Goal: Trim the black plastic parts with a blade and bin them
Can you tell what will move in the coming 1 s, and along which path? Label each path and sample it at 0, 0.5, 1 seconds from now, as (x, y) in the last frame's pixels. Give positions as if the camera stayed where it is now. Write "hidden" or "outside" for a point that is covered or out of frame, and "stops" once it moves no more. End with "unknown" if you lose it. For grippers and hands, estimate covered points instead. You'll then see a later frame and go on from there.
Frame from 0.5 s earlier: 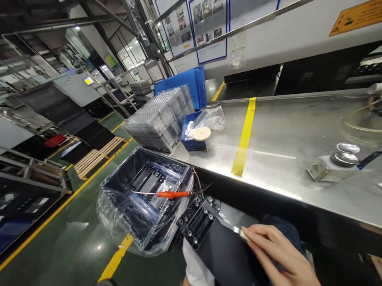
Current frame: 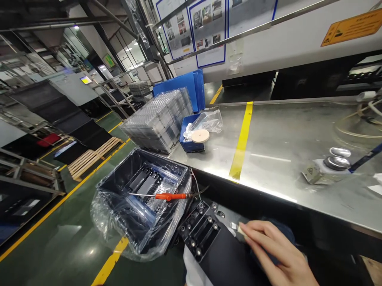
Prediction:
black plastic part: (216, 248) (220, 245) (224, 241)
metal trimming blade: (233, 226) (231, 225) (243, 225)

